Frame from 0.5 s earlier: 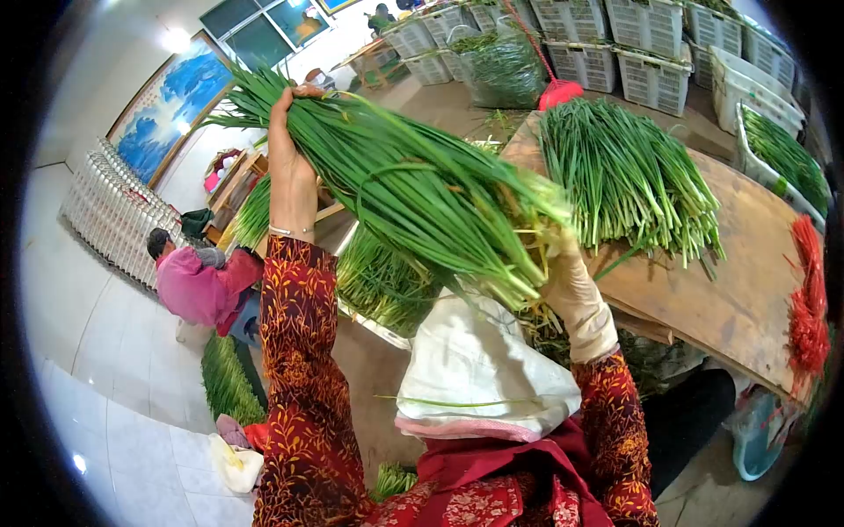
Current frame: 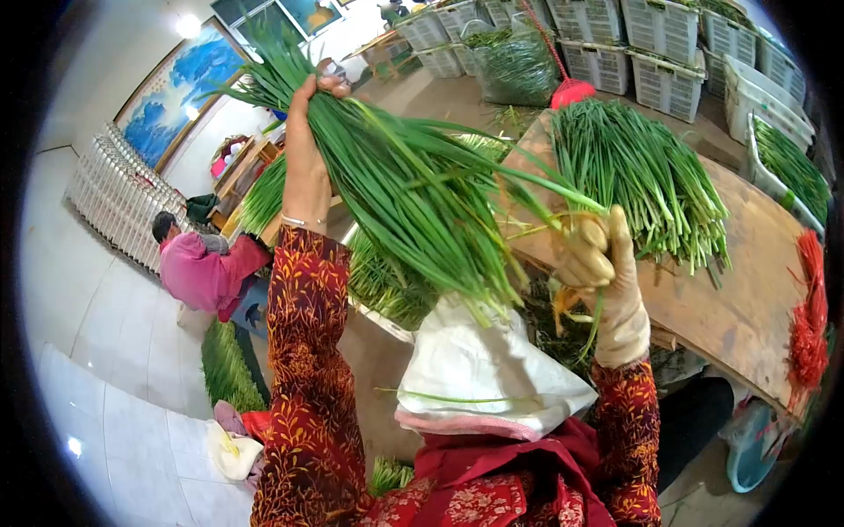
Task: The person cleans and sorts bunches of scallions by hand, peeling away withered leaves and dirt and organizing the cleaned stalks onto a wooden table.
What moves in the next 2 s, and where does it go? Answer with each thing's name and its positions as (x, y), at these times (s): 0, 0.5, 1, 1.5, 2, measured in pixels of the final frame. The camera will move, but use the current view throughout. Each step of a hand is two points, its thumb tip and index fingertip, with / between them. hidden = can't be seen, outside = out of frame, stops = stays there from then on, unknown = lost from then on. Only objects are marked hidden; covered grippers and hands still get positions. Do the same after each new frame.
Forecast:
bunch of green scallions: (396, 178) (390, 185) (398, 190) (380, 188) (398, 165)
left hand: (313, 78)/(323, 84) (297, 71)/(307, 81) (303, 71)/(313, 79) (265, 91)/(270, 92) (285, 67)/(296, 73)
right hand: (621, 213)/(598, 245) (516, 269)/(509, 246) (552, 239)/(549, 258) (587, 341)/(580, 348) (572, 202)/(528, 197)

